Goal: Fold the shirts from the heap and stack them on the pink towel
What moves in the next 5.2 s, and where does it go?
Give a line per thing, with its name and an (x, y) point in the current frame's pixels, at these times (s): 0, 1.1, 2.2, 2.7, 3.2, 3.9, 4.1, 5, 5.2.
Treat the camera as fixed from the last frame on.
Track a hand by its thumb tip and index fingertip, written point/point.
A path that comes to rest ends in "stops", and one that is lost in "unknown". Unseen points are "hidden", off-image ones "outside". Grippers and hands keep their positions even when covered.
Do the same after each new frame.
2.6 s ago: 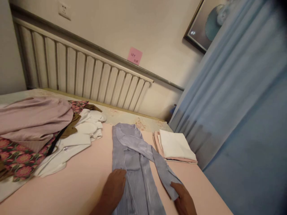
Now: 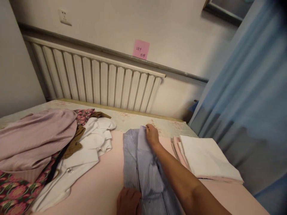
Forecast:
blue striped shirt: (146, 172) outside outside outside outside outside (167, 213) outside outside
right hand: (148, 129)/(146, 127) outside outside outside outside (185, 213)/(177, 194) outside/(161, 208) outside/(169, 207) outside/(172, 210)

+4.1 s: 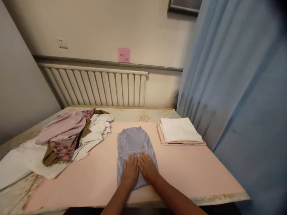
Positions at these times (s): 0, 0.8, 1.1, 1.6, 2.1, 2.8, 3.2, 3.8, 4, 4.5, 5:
right hand: (141, 164)/(137, 155) (145, 166)/(144, 156) (146, 167)/(145, 157) (147, 166)/(145, 158) (139, 181)/(137, 167) (142, 184)/(140, 171) stops

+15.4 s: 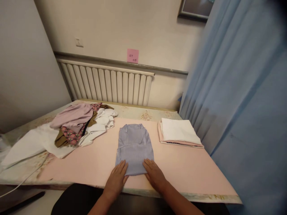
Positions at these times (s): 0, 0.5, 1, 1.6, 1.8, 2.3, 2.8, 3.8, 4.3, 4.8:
blue striped shirt: (135, 150) (135, 153) (138, 170) (136, 158) stops
left hand: (125, 174)/(128, 164) (115, 178)/(125, 170) unknown
right hand: (147, 173)/(142, 164) (157, 172)/(149, 166) (167, 184)/(161, 180) (149, 141)/(147, 141) (149, 143)/(148, 138) (139, 156)/(139, 148) (144, 157)/(144, 150) (150, 166)/(150, 157) (152, 168)/(151, 159) (152, 169)/(152, 160)

